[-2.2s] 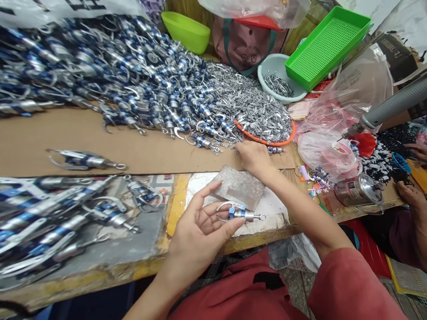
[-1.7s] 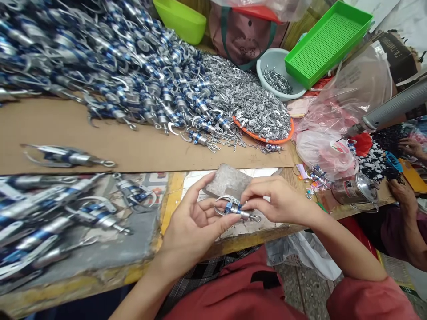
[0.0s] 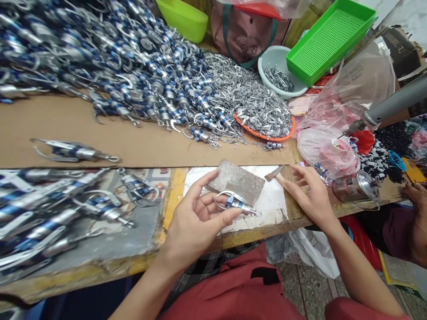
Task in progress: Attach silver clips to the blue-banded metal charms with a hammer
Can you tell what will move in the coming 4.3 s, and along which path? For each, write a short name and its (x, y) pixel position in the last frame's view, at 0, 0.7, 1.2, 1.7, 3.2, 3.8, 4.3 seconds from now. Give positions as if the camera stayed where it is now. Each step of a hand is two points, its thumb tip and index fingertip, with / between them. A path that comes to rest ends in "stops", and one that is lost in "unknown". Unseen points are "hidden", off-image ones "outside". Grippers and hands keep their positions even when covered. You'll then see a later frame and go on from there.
wooden-handled hammer: (294, 193) (290, 210) (299, 188) hidden (297, 196) stops
blue-banded metal charm: (201, 135) (201, 135) (201, 135) hidden (230, 197) (232, 202) (234, 207)
right hand: (281, 184)/(281, 172) (286, 214)/(262, 195) (289, 186)/(288, 172) (261, 156)/(251, 153) (236, 195)/(232, 201) (249, 217)/(228, 219) (247, 200)/(238, 197)

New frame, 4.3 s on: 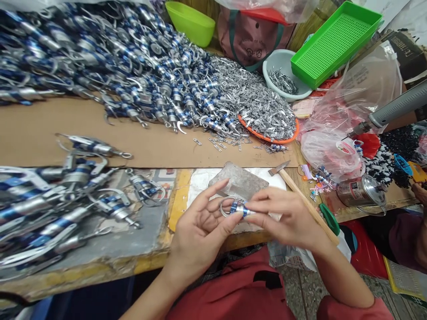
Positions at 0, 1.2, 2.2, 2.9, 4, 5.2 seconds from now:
wooden-handled hammer: (302, 198) (302, 198) (291, 213) (293, 191) (303, 206) (322, 203)
blue-banded metal charm: (239, 209) (236, 205) (239, 206) (240, 206) (240, 206) (243, 199)
left hand: (241, 214)/(227, 181) (239, 206)/(210, 179) (239, 206)/(208, 177) (239, 205)/(209, 177) (239, 206)/(211, 178) (234, 197)/(234, 196)
right hand: (252, 202)/(244, 199) (250, 205)/(238, 205) (296, 219)/(277, 199) (273, 193)/(269, 184) (293, 208)/(287, 190) (238, 147)/(234, 150)

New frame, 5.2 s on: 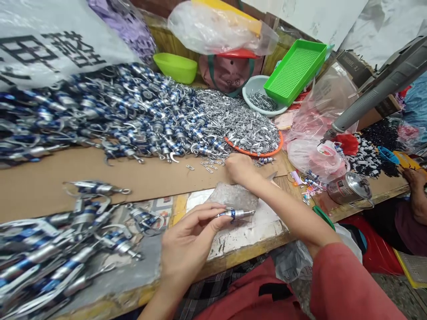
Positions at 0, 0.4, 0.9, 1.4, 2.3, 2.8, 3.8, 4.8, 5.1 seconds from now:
wooden-handled hammer: (280, 187) (280, 187) (280, 187) (280, 187) (280, 187) (280, 187) (288, 219) (294, 214) (296, 212)
blue-banded metal charm: (234, 213) (244, 217) (248, 220) (242, 226) (239, 222) (236, 222) (237, 221) (238, 234) (240, 231)
left hand: (226, 213)/(226, 213) (235, 216)/(229, 200) (238, 220)/(241, 215) (239, 223)/(238, 218) (241, 224)/(215, 204) (238, 224)/(216, 204) (239, 225)/(214, 203) (227, 234)/(229, 233) (230, 229)/(232, 226)
right hand: (228, 165)/(225, 168) (238, 185)/(235, 185) (247, 232)/(242, 218) (252, 230)/(240, 229) (240, 171)/(234, 171) (245, 211)/(234, 221) (295, 224)/(272, 216) (190, 169)/(192, 176) (229, 163)/(225, 168)

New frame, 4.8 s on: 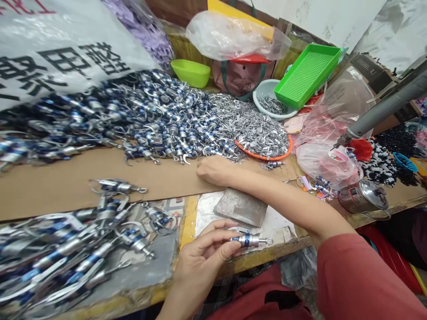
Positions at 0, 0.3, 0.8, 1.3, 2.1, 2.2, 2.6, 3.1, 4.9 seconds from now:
wooden-handled hammer: (308, 223) (310, 221) (310, 221) (310, 221) (310, 221) (310, 221) (310, 221) hidden (304, 202)
blue-banded metal charm: (249, 240) (251, 236) (250, 231) (254, 236) (248, 228) (246, 228) (245, 226) (245, 226) hidden
left hand: (238, 239)/(239, 238) (240, 234)/(242, 231) (249, 233)/(244, 217) (247, 235)/(250, 235) (251, 232)/(230, 217) (249, 231)/(227, 219) stops
right hand: (203, 172)/(204, 178) (239, 167)/(235, 171) (253, 241)/(257, 218) (266, 246)/(253, 249) (230, 176)/(230, 181) (235, 174)/(233, 179) (258, 215)/(250, 219) (245, 219)/(240, 225) (299, 203)/(296, 191)

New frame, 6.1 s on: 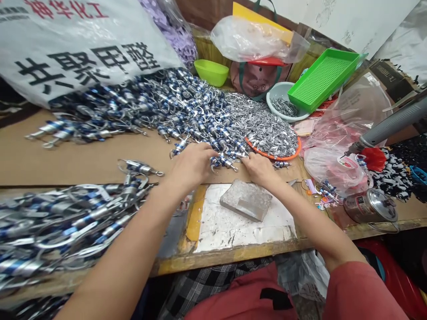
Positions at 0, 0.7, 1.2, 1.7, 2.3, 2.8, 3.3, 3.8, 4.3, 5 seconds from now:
blue-banded metal charm: (222, 161) (215, 152) (243, 208) (245, 216) (246, 222) (248, 234) (249, 227) (247, 222) (247, 218) (243, 218)
small silver clip: hidden (263, 175) (246, 201) (244, 212) hidden hidden hidden hidden hidden hidden
left hand: (209, 163)/(218, 162) (218, 148)/(213, 141) (244, 211)/(246, 201) (242, 216)/(250, 209) (240, 220)/(244, 218) (243, 229)/(243, 224) (251, 236)/(235, 199) (245, 222)/(231, 197) stops
right hand: (251, 165)/(244, 166) (266, 176)/(264, 176) (250, 202)/(246, 204) (249, 214)/(246, 214) (260, 229)/(246, 222) (265, 241)/(250, 231) (260, 237)/(249, 226) (262, 166)/(252, 164) (261, 164)/(252, 161) (257, 218)/(241, 217)

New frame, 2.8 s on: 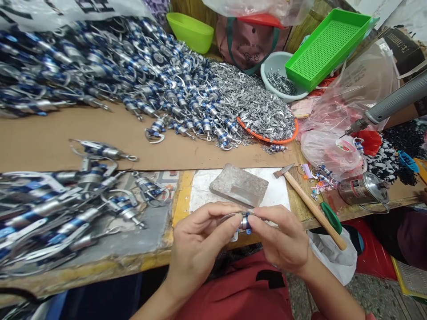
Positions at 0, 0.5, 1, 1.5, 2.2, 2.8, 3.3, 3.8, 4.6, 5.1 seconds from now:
wooden-handled hammer: (310, 204) (310, 204) (310, 204) (310, 204) (310, 204) (310, 204) (310, 204) (303, 210) (307, 197) (291, 180)
blue-banded metal charm: (244, 222) (245, 214) (242, 209) (241, 206) (238, 205) (239, 206) (241, 206) stops
left hand: (238, 217)/(237, 213) (247, 224)/(228, 185) (240, 210)/(223, 183) (240, 207)/(221, 180) (240, 207)/(221, 181) (240, 209)/(221, 180) (239, 209)/(220, 181) (241, 208)/(221, 180) (241, 210)/(236, 201) (232, 210)/(241, 204)
right hand: (262, 228)/(246, 221) (256, 224)/(244, 215) (257, 150)/(246, 147) (256, 147)/(246, 144) (253, 205)/(235, 205) (246, 195)/(237, 179) (254, 192)/(242, 178) (292, 205)/(285, 186) (298, 195)/(295, 180) (255, 125)/(254, 117)

